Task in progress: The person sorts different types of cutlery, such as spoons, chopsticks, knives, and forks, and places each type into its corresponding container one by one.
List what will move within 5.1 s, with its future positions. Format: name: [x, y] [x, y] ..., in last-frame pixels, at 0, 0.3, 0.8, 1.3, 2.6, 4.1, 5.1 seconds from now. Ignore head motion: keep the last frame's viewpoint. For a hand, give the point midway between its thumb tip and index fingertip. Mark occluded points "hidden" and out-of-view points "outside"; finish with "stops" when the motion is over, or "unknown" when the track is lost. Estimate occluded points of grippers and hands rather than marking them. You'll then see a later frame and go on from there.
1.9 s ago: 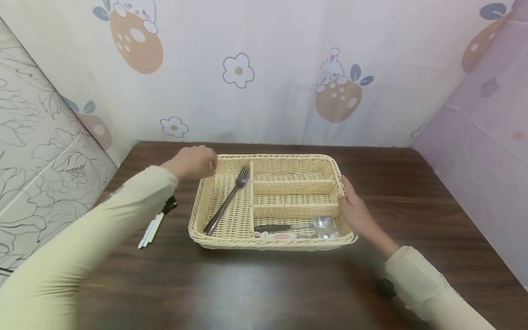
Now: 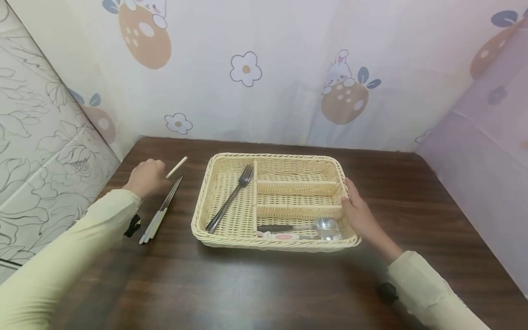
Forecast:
metal chopstick with cream handle: [164, 180] [183, 168] [234, 166] [290, 179] [306, 195] [297, 200] [297, 200]
left hand: [170, 182] [188, 172] [233, 169] [284, 179] [307, 195] [283, 182] unknown

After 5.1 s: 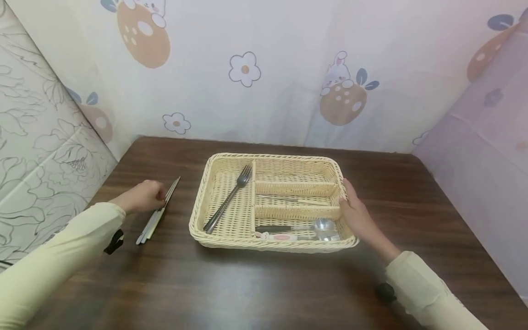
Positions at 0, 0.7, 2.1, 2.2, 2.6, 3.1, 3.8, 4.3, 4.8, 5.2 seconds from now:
metal chopstick with pale handle: [156, 212] [154, 212] [212, 167] [231, 166] [266, 178] [294, 191] [299, 200] [297, 200] [292, 198] [292, 198]

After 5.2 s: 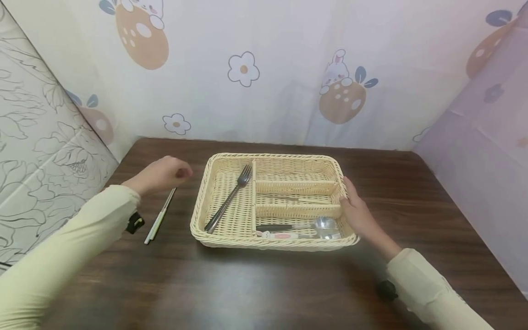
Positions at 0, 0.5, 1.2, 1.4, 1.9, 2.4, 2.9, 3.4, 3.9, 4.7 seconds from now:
metal chopstick with white handle: [163, 211] [163, 211] [163, 211] [160, 210] [156, 206] [178, 172] [234, 170] [284, 179] [301, 193] [292, 199]
left hand: [195, 179] [165, 206] [166, 207] [167, 207] [165, 204] [184, 174] [244, 170] [290, 177] [301, 193] [290, 184]

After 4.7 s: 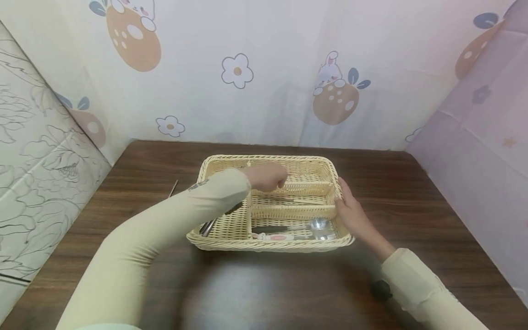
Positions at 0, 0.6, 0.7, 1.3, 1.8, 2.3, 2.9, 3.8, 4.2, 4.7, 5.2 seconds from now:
metal chopstick with cream handle: [172, 190] [172, 190] [172, 190] [172, 190] [161, 210] [160, 207] [161, 182] [219, 170] [240, 172] [260, 179] [277, 185]
left hand: [284, 185] [231, 172] [221, 172] [174, 193] [165, 212] [167, 206] [166, 182] [220, 173] [242, 176] [268, 179] [285, 184]

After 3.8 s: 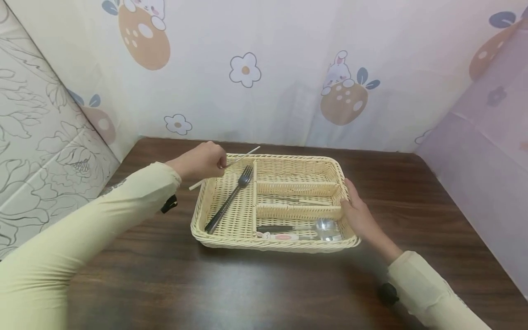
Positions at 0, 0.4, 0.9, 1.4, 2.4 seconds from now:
metal chopstick with cream handle: [225, 168] [246, 171] [266, 178] [283, 185] [300, 199]
left hand: [226, 171] [248, 174] [274, 178] [290, 183] [303, 195]

